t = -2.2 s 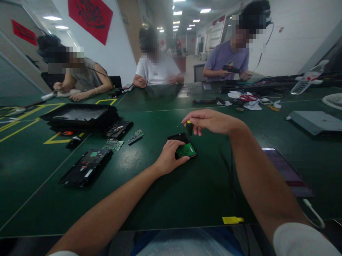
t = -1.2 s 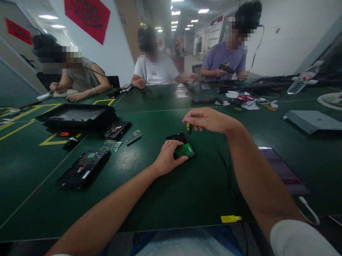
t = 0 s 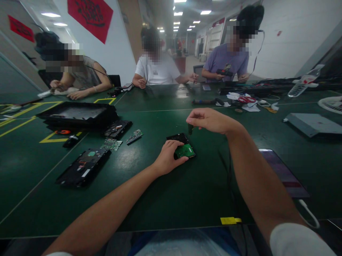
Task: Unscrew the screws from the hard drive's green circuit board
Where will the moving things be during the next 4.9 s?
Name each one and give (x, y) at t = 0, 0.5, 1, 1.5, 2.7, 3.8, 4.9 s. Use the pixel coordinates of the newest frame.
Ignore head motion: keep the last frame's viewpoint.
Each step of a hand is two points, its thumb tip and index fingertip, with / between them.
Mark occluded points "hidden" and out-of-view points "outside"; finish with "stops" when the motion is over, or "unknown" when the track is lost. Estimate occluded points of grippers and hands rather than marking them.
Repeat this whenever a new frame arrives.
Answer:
left hand: (187, 158)/(185, 144) (186, 158)/(185, 144) (186, 158)/(185, 145) (186, 158)/(179, 152) (186, 158)/(183, 154) stops

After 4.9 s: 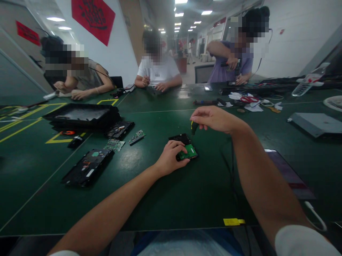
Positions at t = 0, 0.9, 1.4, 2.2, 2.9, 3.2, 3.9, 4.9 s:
black and yellow screwdriver: (194, 128) (192, 127) (198, 120) (200, 124) stops
left hand: (188, 160)/(187, 153) (187, 158)/(186, 151) (187, 157)/(184, 149) (186, 155)/(183, 148) (185, 155)/(183, 148) (186, 153)/(183, 147) (187, 155)/(183, 149) (187, 156)/(184, 150)
right hand: (190, 120)/(191, 122) (189, 117)/(190, 119) (195, 123)/(195, 112) (197, 133)/(203, 116) (197, 132)/(202, 116) (199, 134)/(205, 115) (198, 130)/(205, 115) (198, 131)/(204, 116)

